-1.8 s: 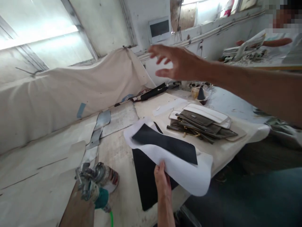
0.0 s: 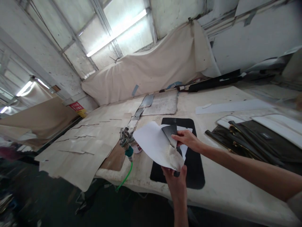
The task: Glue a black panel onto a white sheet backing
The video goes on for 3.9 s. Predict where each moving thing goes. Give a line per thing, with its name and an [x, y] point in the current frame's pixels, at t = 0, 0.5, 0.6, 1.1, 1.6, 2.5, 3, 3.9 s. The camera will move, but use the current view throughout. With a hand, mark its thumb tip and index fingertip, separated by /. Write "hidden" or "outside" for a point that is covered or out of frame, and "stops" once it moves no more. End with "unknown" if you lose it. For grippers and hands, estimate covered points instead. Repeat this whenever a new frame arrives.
white backing sheet: [158, 145] [152, 144] [152, 144] [159, 140] [151, 145] [152, 142] [157, 141] [165, 116]
curved black panel: [171, 134] [162, 138] [162, 136] [167, 133] [164, 136] [170, 136] [179, 133] [191, 108]
left hand: [183, 165]/[167, 158] [157, 157]/[150, 152] [158, 156]/[151, 151] [176, 164]/[169, 153] [167, 158]/[161, 153] [158, 156]/[154, 154] [162, 155]/[155, 152] [167, 170]/[160, 133]
right hand: [170, 137]/[172, 141] [173, 145]/[167, 130] [169, 146]/[164, 137] [170, 137]/[174, 142] [168, 142]/[168, 147] [171, 130]/[175, 137] [183, 128]/[187, 136] [192, 90]/[192, 95]

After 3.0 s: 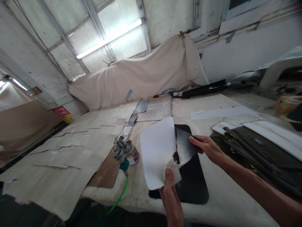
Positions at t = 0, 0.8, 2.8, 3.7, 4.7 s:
white backing sheet: [159, 153] [174, 126] [228, 175] [224, 174] [224, 186]
curved black panel: [185, 144] [202, 117] [214, 168] [208, 167] [207, 167]
left hand: [168, 170]/[158, 165] [189, 201]/[169, 146] [189, 170]/[201, 173] unknown
right hand: [189, 138]/[194, 146] [202, 98]/[203, 102] [255, 193]/[246, 179] [240, 203]/[239, 207] [225, 208]/[221, 208]

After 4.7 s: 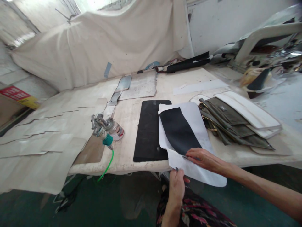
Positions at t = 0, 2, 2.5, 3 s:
white backing sheet: [190, 144] [205, 148] [174, 143] [178, 141]
curved black panel: [179, 132] hidden [172, 134] [177, 128]
left hand: [181, 169]/[184, 172] [175, 161]/[176, 161] [156, 156]/[155, 153] [159, 147]/[160, 145]

